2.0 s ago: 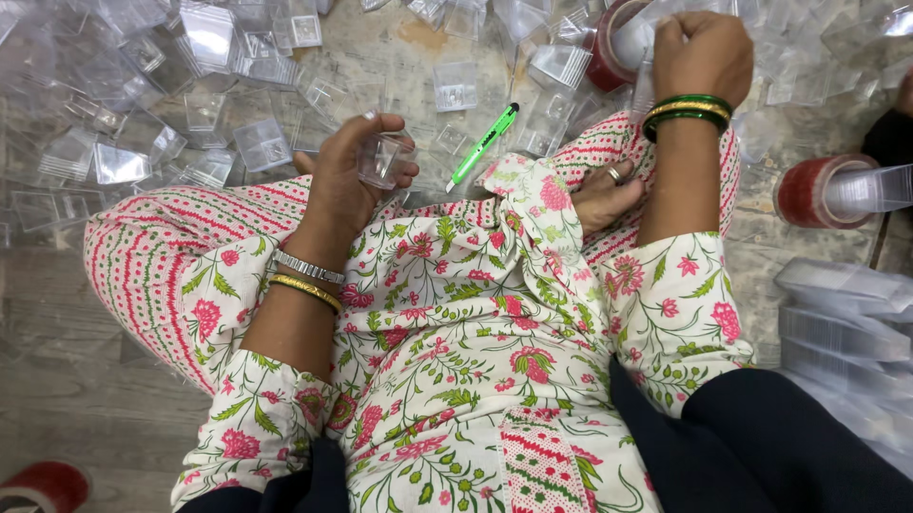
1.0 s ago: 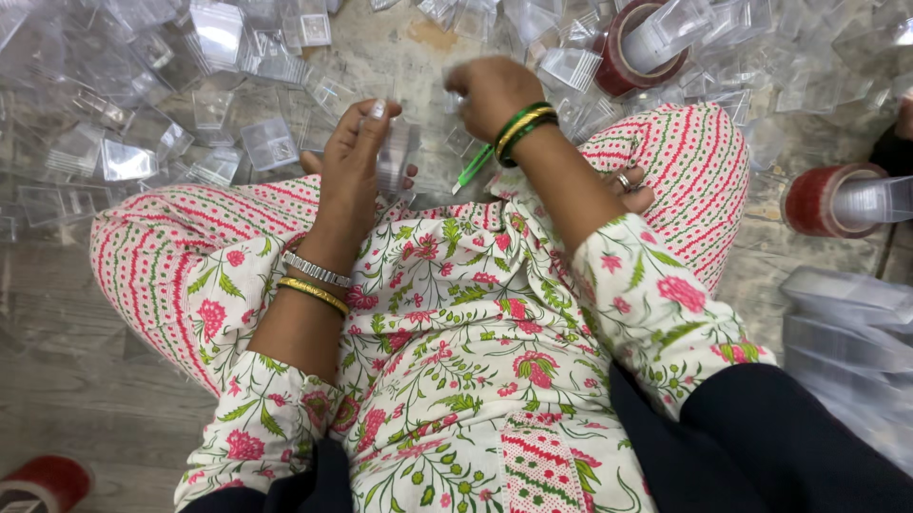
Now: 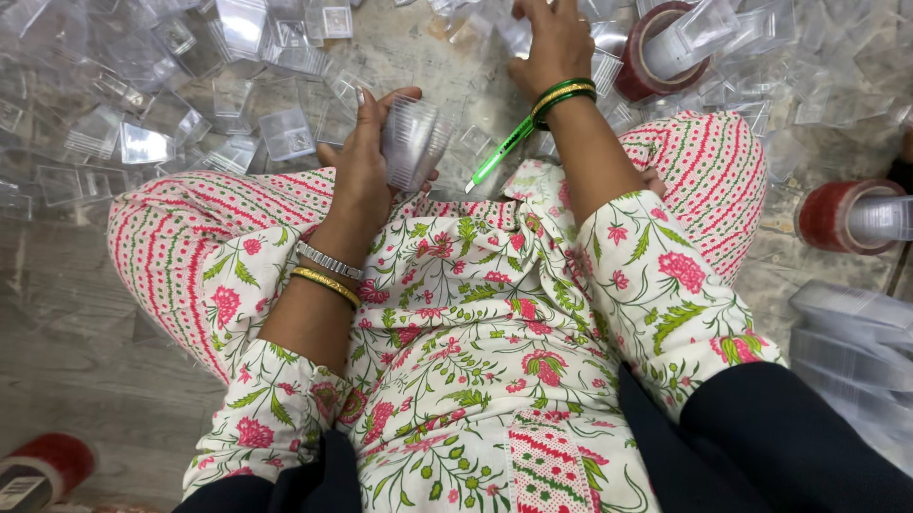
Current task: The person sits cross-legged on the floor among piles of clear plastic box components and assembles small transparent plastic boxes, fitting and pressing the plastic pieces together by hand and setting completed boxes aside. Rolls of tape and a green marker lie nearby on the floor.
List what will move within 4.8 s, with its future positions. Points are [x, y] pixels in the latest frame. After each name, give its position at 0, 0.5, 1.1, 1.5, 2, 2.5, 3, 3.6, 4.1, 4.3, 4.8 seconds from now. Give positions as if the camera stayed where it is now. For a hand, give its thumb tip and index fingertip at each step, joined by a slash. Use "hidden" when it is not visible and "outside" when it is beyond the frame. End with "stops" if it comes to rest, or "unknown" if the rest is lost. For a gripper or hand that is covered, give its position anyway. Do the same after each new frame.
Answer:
stack of clear plastic cups: [412, 144] [437, 138] [410, 142] [400, 139] [438, 143] [406, 142] [376, 124] [427, 120] [428, 117] [427, 118] [438, 113]
left hand: [360, 95]/[415, 94] [400, 104]/[436, 95] [373, 95]/[414, 77] [365, 97]/[378, 75] [432, 131]/[413, 80] [359, 96]/[400, 78] [365, 96]/[345, 56] [448, 143]/[405, 72] [446, 142]/[410, 84] [449, 146]/[409, 87] [445, 138]/[422, 93]
right hand: [520, 61]/[526, 12] [493, 128]/[446, 45] [508, 92]/[476, 44] [452, 92]/[464, 71] [455, 100]/[449, 96] [493, 33]/outside [485, 63]/[488, 24] [507, 64]/[491, 54] [517, 45]/[518, 33] [478, 112]/[468, 98] [461, 146]/[445, 66]

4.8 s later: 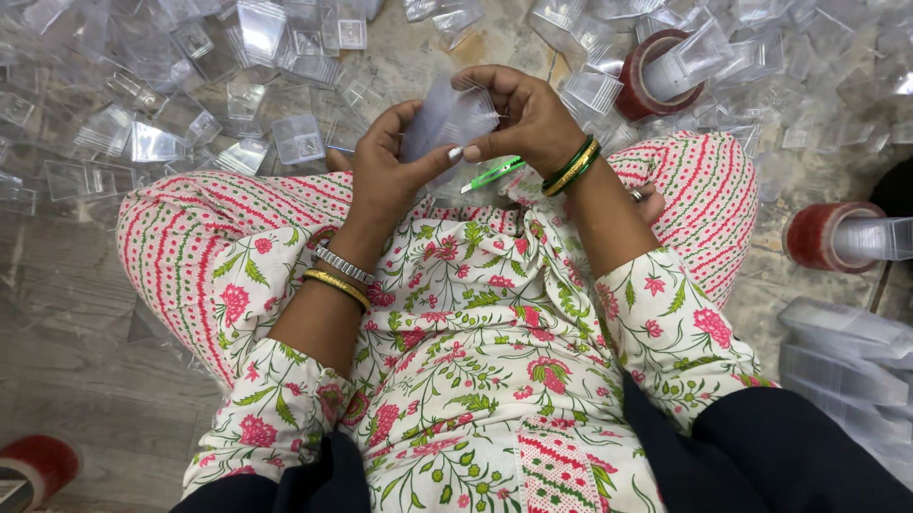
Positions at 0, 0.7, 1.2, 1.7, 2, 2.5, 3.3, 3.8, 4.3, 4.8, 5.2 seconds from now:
green utility knife: [495, 174] [495, 174] [495, 174] [481, 180] [483, 127] [510, 90] [486, 139] [485, 123] [511, 121] [473, 107] [491, 119]
stack of clear plastic cups: [445, 125] [366, 109] [418, 111] [403, 143] [411, 146] [419, 163] [439, 177] [426, 164] [404, 148] [434, 120] [460, 104]
left hand: [451, 150]/[430, 105] [341, 95]/[341, 83] [374, 109]/[405, 82] [322, 97]/[413, 95] [336, 97]/[429, 109] [368, 103]/[429, 105] [416, 125]/[449, 138] [391, 115]/[418, 120] [368, 92]/[384, 105] [366, 101]/[428, 91] [436, 148]/[417, 103]
right hand: [467, 157]/[454, 81] [487, 165]/[465, 107] [451, 164]/[455, 88] [509, 160]/[505, 148] [514, 127]/[502, 118] [518, 94]/[509, 78] [475, 122]/[478, 134] [477, 108]/[485, 132] [503, 85]/[509, 127] [454, 139]/[469, 70] [469, 129]/[497, 69]

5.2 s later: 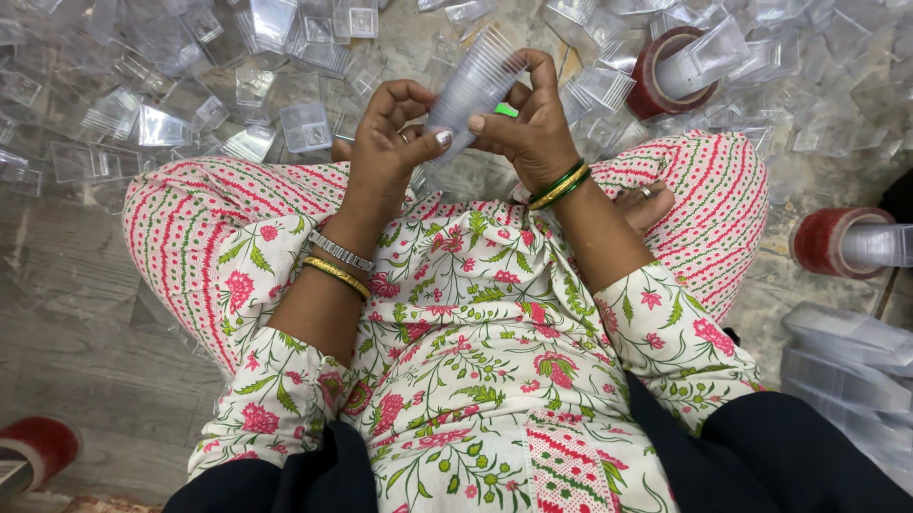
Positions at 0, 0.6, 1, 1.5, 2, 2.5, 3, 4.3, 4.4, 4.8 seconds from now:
green utility knife: [505, 110] [510, 114] [508, 118] [507, 120] [504, 121] hidden hidden [543, 136] [541, 134] [533, 126]
stack of clear plastic cups: [471, 97] [469, 108] [463, 115] [460, 118] [458, 124] [456, 127] [452, 134] [445, 144] stops
left hand: [445, 140]/[427, 95] [430, 123]/[426, 113] [421, 122]/[421, 120] [420, 131]/[426, 117] [429, 127]/[427, 118] [425, 132]/[425, 116] [429, 126]/[425, 110] [423, 130]/[419, 108] [423, 129]/[419, 108] [426, 119]/[419, 107]
right hand: [479, 122]/[509, 62] [472, 131]/[509, 76] [465, 139]/[502, 78] [462, 145]/[499, 83] [458, 152]/[493, 90] [457, 153]/[491, 95] [455, 162]/[485, 103] [450, 173]/[475, 117] stops

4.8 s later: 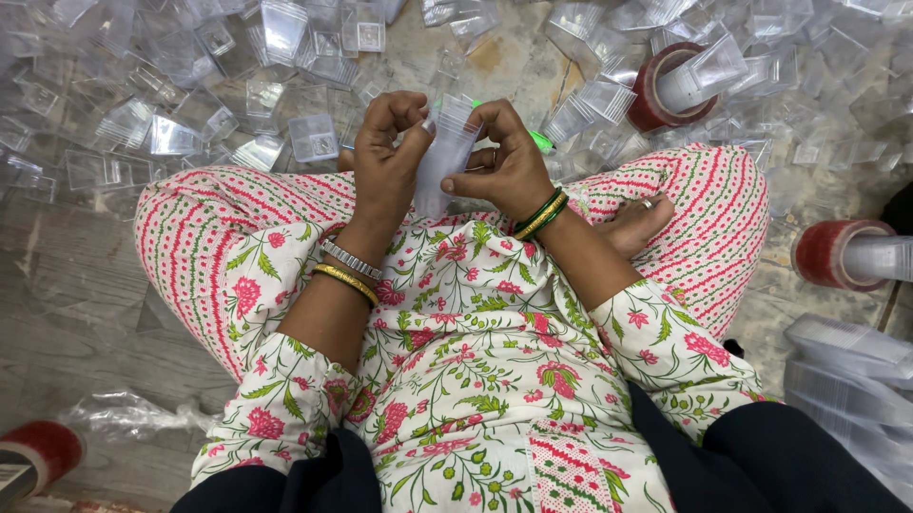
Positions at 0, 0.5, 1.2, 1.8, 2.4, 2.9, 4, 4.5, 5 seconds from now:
green utility knife: [534, 137] [531, 136] [522, 106] [505, 143] stops
stack of clear plastic cups: [445, 152] [441, 156] [424, 167] [408, 155] [446, 180] [461, 179] [523, 118] [808, 165] [774, 335]
left hand: [428, 127]/[420, 115] [423, 130]/[417, 113] [401, 108]/[429, 106] [358, 95]/[396, 79] [431, 123]/[463, 113] [449, 141]/[472, 108] [448, 160]/[456, 115] [504, 323]/[509, 306] [479, 312]/[475, 298]
right hand: [448, 184]/[470, 128] [446, 187]/[467, 131] [487, 125]/[497, 98] [584, 102]/[589, 88] [544, 94]/[542, 63] [519, 140]/[516, 108] [588, 139]/[506, 102] [858, 254]/[821, 163] [802, 334]/[785, 313]

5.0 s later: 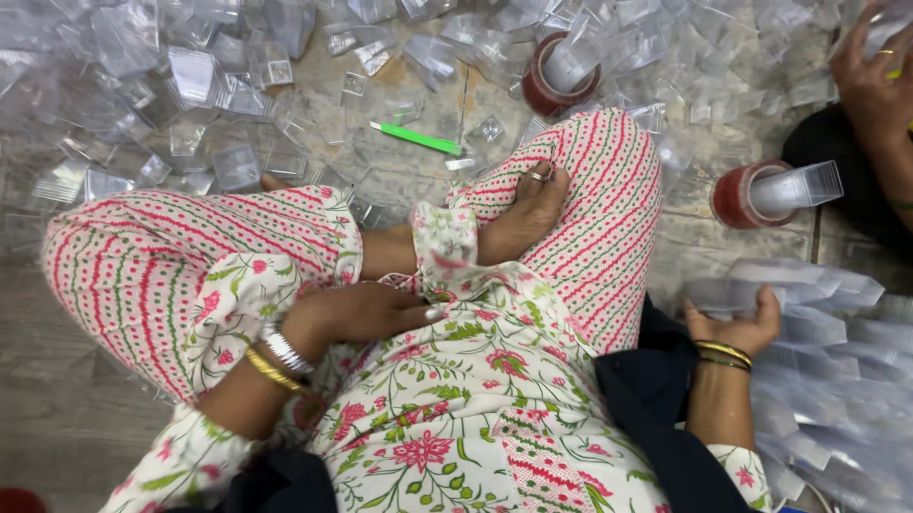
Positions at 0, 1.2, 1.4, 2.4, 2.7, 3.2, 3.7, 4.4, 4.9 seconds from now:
stack of clear plastic cups: hidden hidden hidden [446, 70] [389, 104] [381, 117] [351, 121] [373, 114] [373, 116]
left hand: [433, 315]/[434, 306] [308, 121]/[310, 116] [308, 120]/[310, 118] [354, 126]/[352, 124] [371, 133]/[350, 84] [384, 149]/[375, 100] [351, 107]/[340, 102] [390, 142]/[381, 99] [378, 136]/[379, 100]
right hand: [765, 291]/[748, 275] [483, 78]/[478, 34] [491, 95]/[475, 44] [449, 77]/[453, 75] [421, 109]/[415, 90] [414, 128]/[413, 113] [469, 94]/[474, 98] [403, 121]/[399, 112] [411, 112]/[402, 107]

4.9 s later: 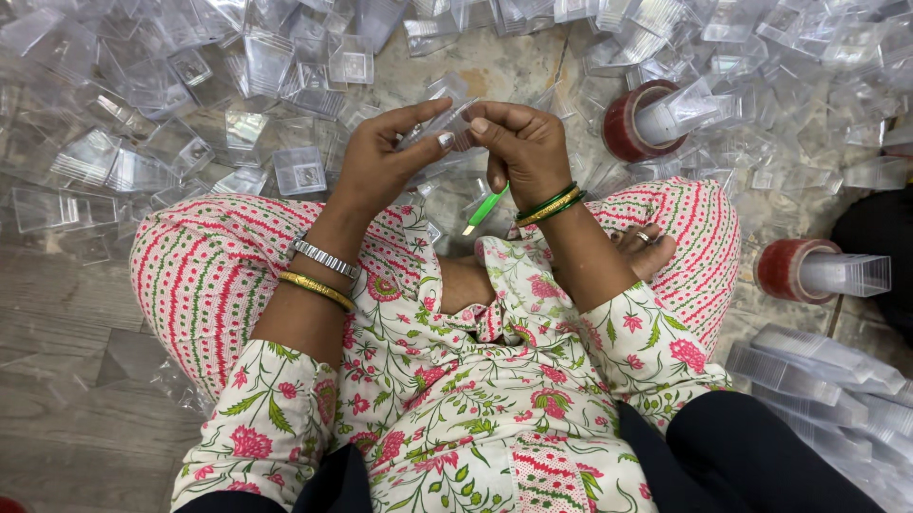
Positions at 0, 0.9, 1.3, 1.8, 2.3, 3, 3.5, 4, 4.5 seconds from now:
stack of clear plastic cups: [438, 121] [393, 146] [400, 163] [377, 144] [376, 134] [388, 143] [422, 152] [392, 141] [392, 142]
left hand: [440, 144]/[445, 105] [380, 100]/[382, 109] [405, 112]/[404, 117] [369, 84]/[362, 75] [361, 89]/[356, 80] [381, 89]/[378, 84] [425, 128]/[403, 104] [355, 87]/[376, 76] [330, 75]/[399, 72]
right hand: [481, 125]/[470, 117] [525, 112]/[530, 101] [503, 113]/[496, 97] [455, 110]/[447, 73] [597, 95]/[610, 87] [536, 128]/[560, 108] [457, 106]/[457, 77] [427, 65]/[438, 64] [461, 63]/[454, 54]

